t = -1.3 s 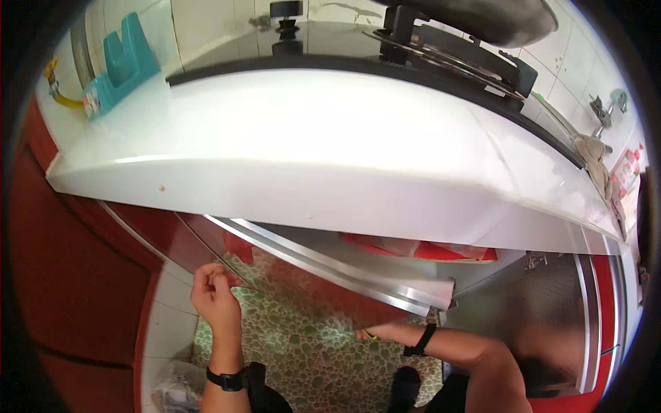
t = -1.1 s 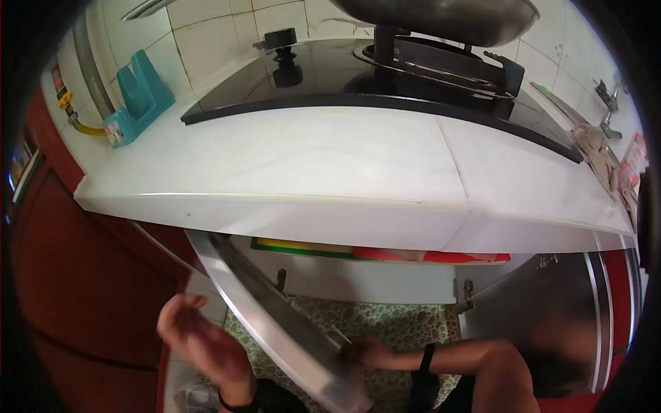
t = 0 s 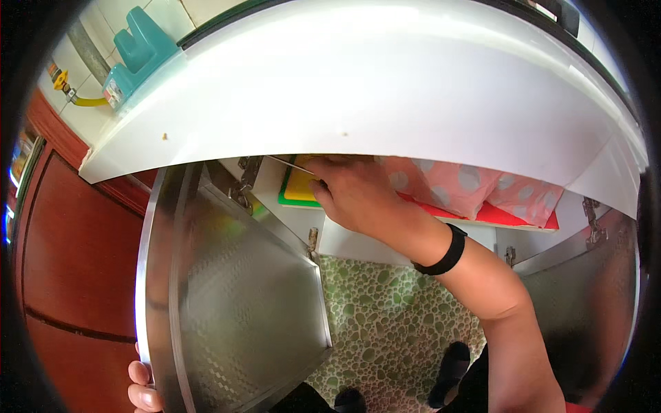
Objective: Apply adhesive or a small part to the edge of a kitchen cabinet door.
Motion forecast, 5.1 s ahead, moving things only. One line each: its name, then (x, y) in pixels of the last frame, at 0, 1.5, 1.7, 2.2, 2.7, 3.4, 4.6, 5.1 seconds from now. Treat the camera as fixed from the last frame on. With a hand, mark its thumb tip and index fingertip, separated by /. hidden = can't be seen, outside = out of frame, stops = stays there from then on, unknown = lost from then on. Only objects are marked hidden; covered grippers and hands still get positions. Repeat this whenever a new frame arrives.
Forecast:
red cabinet door with metal back: (238, 294) (230, 288) (228, 288) (227, 289) (228, 288) (224, 288) (221, 297) (226, 315)
left hand: outside outside/(155, 403) outside/(154, 403) outside/(157, 406) outside/(159, 406) outside/(156, 396) (188, 389)/(174, 373) (214, 404)/(192, 362)
right hand: (319, 183)/(310, 165) (315, 186)/(315, 169) (317, 190)/(306, 166) (318, 191)/(302, 163) (323, 186)/(307, 161) (323, 150)/(319, 136) (327, 152)/(326, 138) (323, 169)/(318, 151)

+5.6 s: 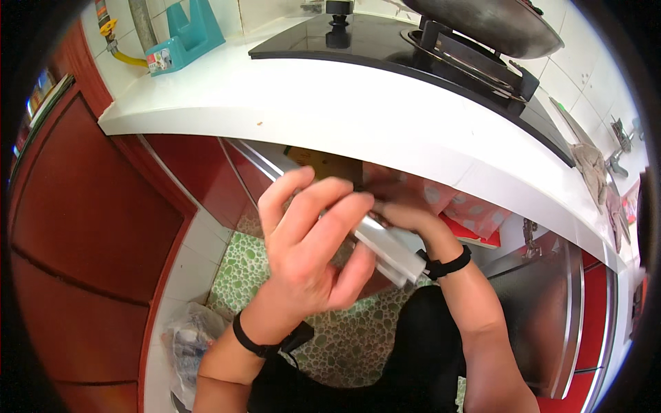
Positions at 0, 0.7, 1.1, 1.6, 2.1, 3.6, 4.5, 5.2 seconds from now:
red cabinet door with metal back: (310, 243) (335, 205) (345, 205) (329, 203) (339, 211) (225, 262) (219, 264) (220, 262)
left hand: (357, 240)/(361, 203) (366, 193)/(353, 144) (353, 198)/(336, 144) (397, 249)/(337, 203) (405, 229)/(340, 186) (204, 340)/(182, 308) (203, 343)/(184, 314) (209, 343)/(188, 314)
right hand: (360, 200)/(362, 196) (396, 176)/(397, 159) (382, 180)/(379, 169) (381, 186)/(379, 173) (356, 213)/(346, 195) (321, 173)/(320, 162) (321, 166)/(322, 156) (336, 185)/(337, 177)

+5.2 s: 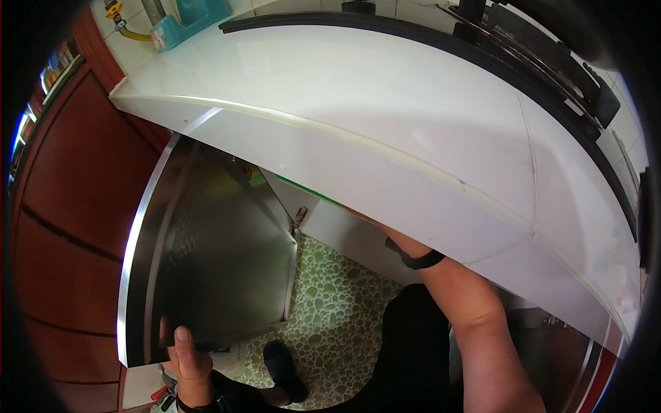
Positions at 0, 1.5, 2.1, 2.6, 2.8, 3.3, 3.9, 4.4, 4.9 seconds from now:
red cabinet door with metal back: (209, 253) (207, 257) (209, 256) (209, 254) (205, 254) (202, 259) (204, 251) (245, 255) (350, 213)
black and yellow screwdriver: hidden hidden hidden hidden hidden hidden (319, 159) (342, 234) (404, 294)
left hand: (180, 332)/(169, 298) (179, 336)/(173, 305) (178, 334)/(171, 302) (178, 335)/(173, 302) (176, 333)/(163, 301) (170, 328)/(165, 297) (181, 337)/(178, 306) (281, 367)/(242, 311) (359, 326)/(351, 276)
right hand: (354, 189)/(357, 179) (329, 175)/(334, 167) (321, 172)/(327, 165) (330, 174)/(337, 167) (315, 177)/(323, 170) (319, 169)/(327, 163) (321, 169)/(330, 164) (332, 243)/(337, 241) (398, 269)/(394, 258)

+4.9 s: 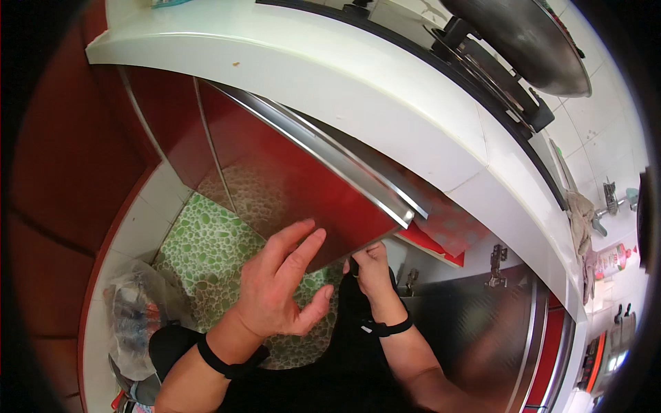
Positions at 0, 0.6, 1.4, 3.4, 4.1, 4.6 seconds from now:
red cabinet door with metal back: (305, 186) (306, 153) (306, 153) (227, 226) (238, 203) (243, 191)
black and yellow screwdriver: (353, 265) (392, 237) (392, 239) hidden (350, 391) (320, 411)
left hand: (326, 285)/(321, 233) (320, 290)/(312, 282) (326, 301)/(326, 293) (271, 381)/(196, 246) (133, 283)/(127, 256) (142, 296)/(114, 239)
right hand: (347, 241)/(342, 232) (383, 231)/(383, 227) (381, 223)/(380, 232) (260, 339)/(261, 332) (337, 400)/(335, 394) outside

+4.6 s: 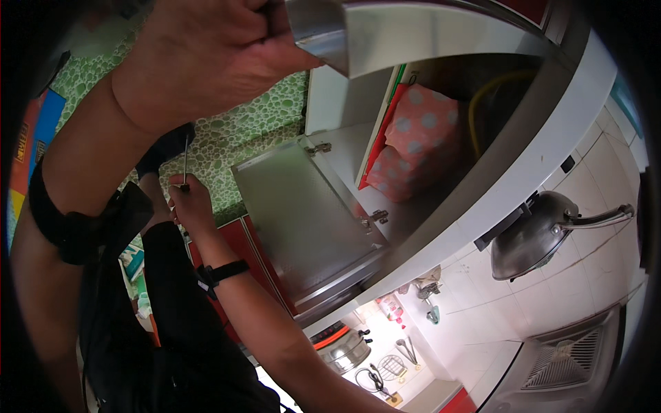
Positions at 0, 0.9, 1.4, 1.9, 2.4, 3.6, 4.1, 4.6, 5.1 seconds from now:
red cabinet door with metal back: (403, 26) outside outside (372, 10) (394, 61) (422, 88) (414, 86) (414, 95) (428, 99)
red cabinet door with metal back: (305, 222) (305, 222) (305, 222) (305, 222) (300, 227) (352, 198) (352, 167) (358, 175) (366, 176)
black and yellow screwdriver: (185, 184) (173, 186) (168, 195) (174, 222) (271, 307) (389, 190) (356, 203) (378, 198) (382, 198)
left hand: (385, 71)/outside outside unknown
right hand: (172, 186)/(170, 180) (159, 182)/(157, 181) (159, 191)/(158, 188) (170, 217)/(160, 220) (284, 297)/(278, 290) (411, 202)/(419, 192) (379, 199)/(386, 195) (401, 201)/(405, 195) (406, 205)/(415, 196)

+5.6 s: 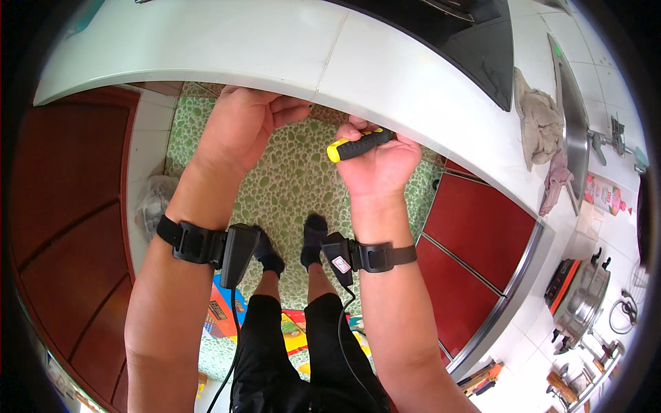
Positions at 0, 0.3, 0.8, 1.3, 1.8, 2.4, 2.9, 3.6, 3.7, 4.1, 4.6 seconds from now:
red cabinet door with metal back: (248, 93) (333, 51) stops
red cabinet door with metal back: (377, 131) (371, 127) (343, 116) (358, 112) stops
black and yellow screwdriver: (367, 142) (367, 141) (382, 141) (338, 207) (265, 246) (276, 226) (274, 219) stops
left hand: (279, 76)/(296, 71) (267, 133)/(280, 126) (250, 270)/(255, 268) (257, 241)/(272, 240) (254, 236)/(267, 236) (262, 213)/(277, 220) (262, 206)/(275, 213) (265, 202)/(278, 209) stops
right hand: (407, 110)/(389, 98) (406, 108)/(389, 94) (411, 107)/(404, 107) (334, 182)/(328, 176) (299, 192)/(295, 188) (344, 117)/(330, 113) (347, 118)/(330, 112) (348, 122)/(330, 110) (349, 121)/(330, 110) (338, 121)/(322, 113) (308, 113)/(301, 106)

